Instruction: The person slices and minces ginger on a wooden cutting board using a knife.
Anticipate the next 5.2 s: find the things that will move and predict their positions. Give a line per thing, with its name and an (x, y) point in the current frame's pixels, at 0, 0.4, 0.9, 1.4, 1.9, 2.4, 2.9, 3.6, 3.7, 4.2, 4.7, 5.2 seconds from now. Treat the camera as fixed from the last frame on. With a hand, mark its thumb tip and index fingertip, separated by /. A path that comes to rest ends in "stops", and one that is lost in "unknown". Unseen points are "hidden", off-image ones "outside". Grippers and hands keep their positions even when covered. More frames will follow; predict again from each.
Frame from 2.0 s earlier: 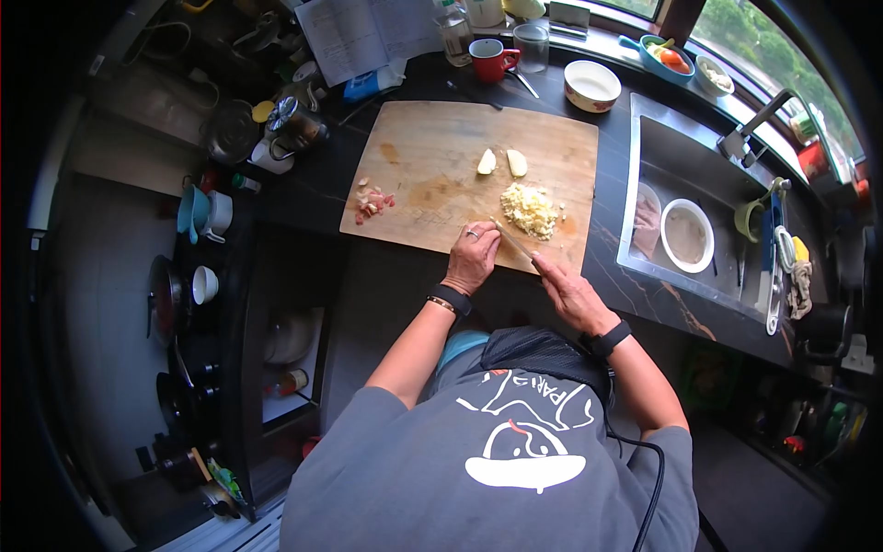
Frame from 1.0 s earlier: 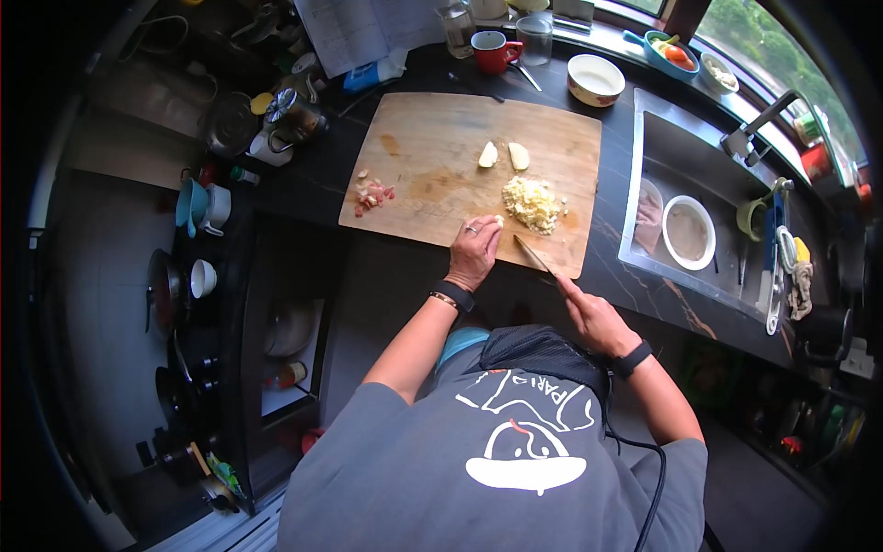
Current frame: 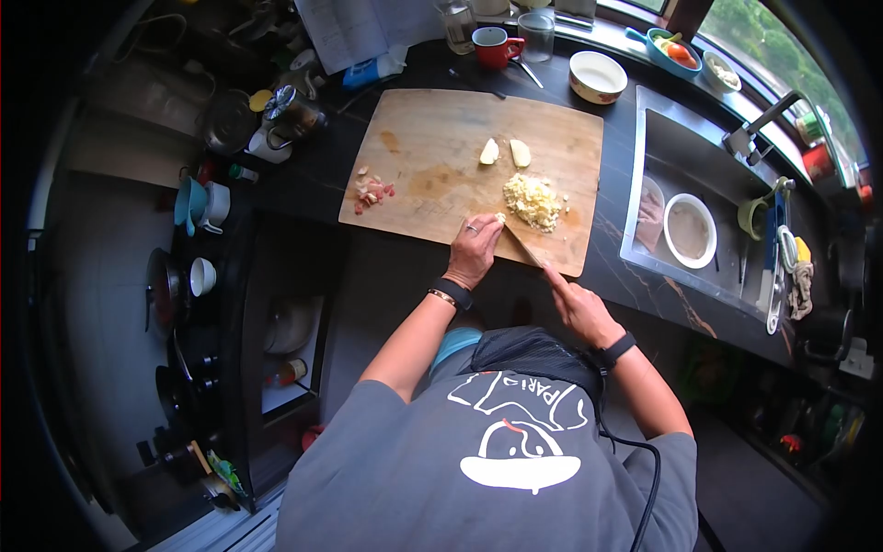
kitchen knife: (528, 253) (527, 248) (505, 229) (530, 226) (513, 243) (502, 229) (515, 235) (499, 226) (502, 230) (512, 241) (504, 237) (522, 230)
right hand: (556, 295)/(547, 262) (551, 286)/(540, 254) (525, 268)/(520, 235) (551, 267)/(545, 236) (535, 283)/(528, 249) (523, 270)/(517, 236) (542, 276)/(532, 247) (518, 269)/(513, 236) (521, 272)/(516, 240) (531, 284)/(526, 250) (523, 281)/(517, 247) (538, 274)/(534, 243)

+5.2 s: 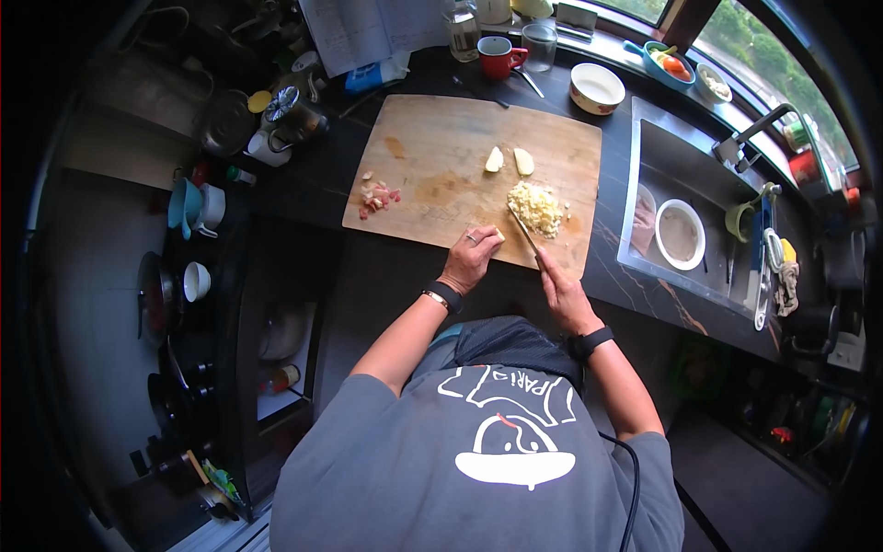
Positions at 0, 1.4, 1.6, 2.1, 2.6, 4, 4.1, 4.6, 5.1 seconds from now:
kitchen knife: (527, 236) (513, 246) (511, 249) (505, 242) (511, 242) (504, 245) (503, 245) (502, 244) (524, 226)
right hand: (543, 278)/(538, 248) (532, 286)/(528, 253) (529, 290)/(524, 257) (523, 284)/(518, 252) (530, 281)/(527, 249) (521, 286)/(516, 252) (520, 285)/(515, 252) (519, 285)/(515, 253) (537, 259)/(536, 231)

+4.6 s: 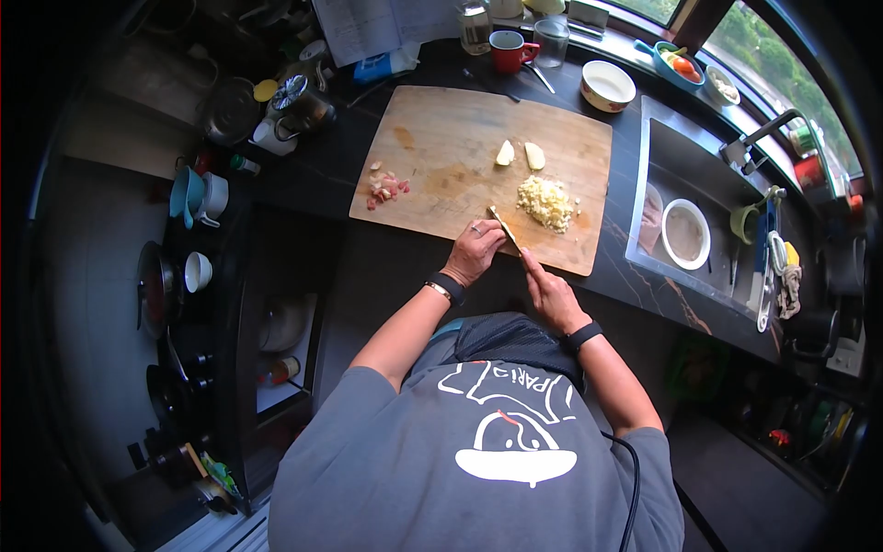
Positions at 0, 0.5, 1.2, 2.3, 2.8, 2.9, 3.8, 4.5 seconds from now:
kitchen knife: (512, 237) (535, 220) (508, 237) (536, 225) (529, 229) (529, 230) (548, 220) (556, 210)
small sliced ginger piece: (504, 232) (504, 233) (500, 230) (519, 220) (517, 220) (518, 219) (517, 212) hidden
left hand: (502, 239)/(502, 234) (501, 241)/(502, 235) (496, 243)/(502, 235) (519, 230)/(519, 223) (514, 229)/(518, 224) (513, 229)/(518, 223) (520, 225)/(518, 219) (535, 207)/(536, 202)
right hand: (528, 279)/(525, 247) (547, 253)/(547, 225) (525, 278)/(522, 245) (550, 262)/(548, 232) (545, 266)/(541, 235) (547, 268)/(541, 237) (567, 259)/(564, 232) (567, 253)/(569, 224)

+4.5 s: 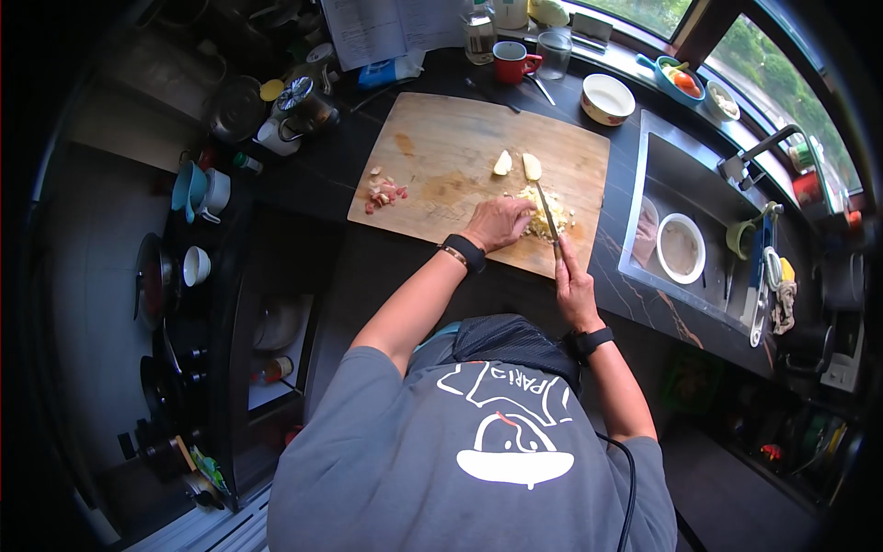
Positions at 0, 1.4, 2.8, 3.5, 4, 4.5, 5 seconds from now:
kitchen knife: (550, 221) (519, 239) (526, 250) (522, 248) (529, 257) (523, 248) (518, 243)
left hand: (530, 217)/(530, 212) (506, 240)/(509, 233) (497, 244)/(509, 234) stops
right hand: (559, 263)/(562, 235) (534, 279)/(531, 250) (547, 288)/(543, 259) (538, 285)/(535, 254) (547, 298)/(544, 268) (540, 286)/(537, 256) (534, 284)/(532, 253)

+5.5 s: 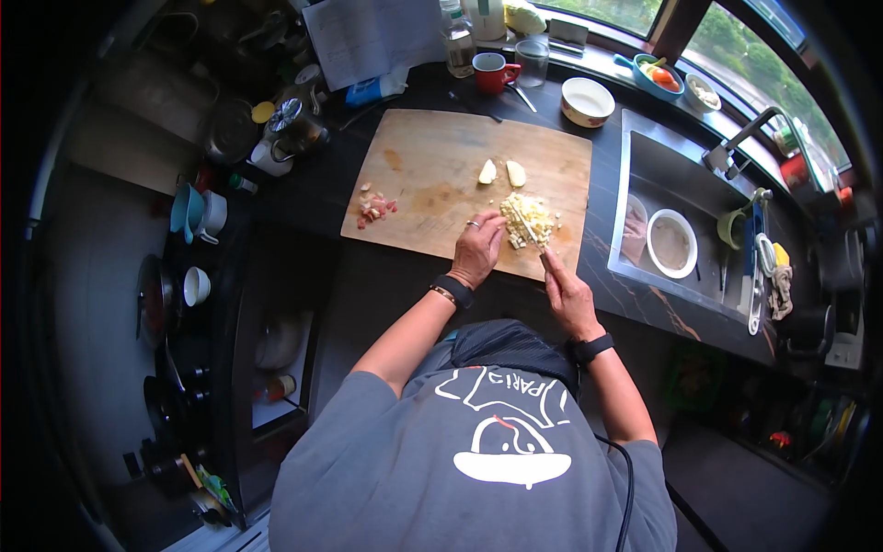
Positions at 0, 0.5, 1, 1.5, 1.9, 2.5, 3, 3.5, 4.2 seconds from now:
kitchen knife: (534, 237) (550, 246) (550, 268) (529, 253) (517, 236) (512, 254) (512, 256) (521, 242) (503, 247)
peeled ginger wedge: (516, 174) (516, 174) (516, 174) (516, 174) (516, 174) (516, 174) (514, 168) (485, 200) (485, 235)
left hand: (503, 233)/(502, 219) (551, 235)/(513, 187) (503, 196)/(488, 174) (493, 179)/(479, 163) (484, 178)/(479, 170) (490, 165)/(486, 155) (513, 178)/(505, 175) (481, 207)/(478, 202) (482, 228)/(481, 231)
right hand: (547, 277)/(547, 247) (566, 275)/(572, 254) (573, 301)/(579, 282) (546, 282)/(553, 277) (532, 267)/(542, 264) (531, 280)/(541, 276) (529, 282)/(539, 278) (543, 271)/(549, 265) (523, 274)/(520, 250)

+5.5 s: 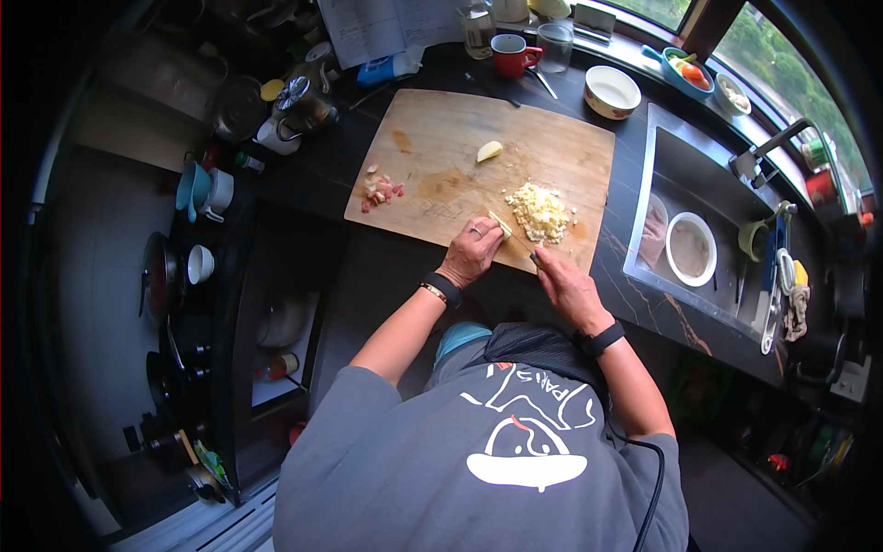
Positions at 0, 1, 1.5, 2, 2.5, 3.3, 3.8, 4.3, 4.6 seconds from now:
kitchen knife: (523, 248) (512, 232) (542, 259) (522, 248) (533, 258) (510, 236) (541, 261) (517, 249) (512, 241)
right hand: (540, 274)/(537, 246) (532, 266)/(527, 239) (563, 294)/(558, 266) (537, 277)/(534, 248) (557, 297)/(554, 269) (530, 269)/(527, 242) (566, 302)/(562, 272) (534, 277)/(530, 248) (529, 276)/(528, 246)

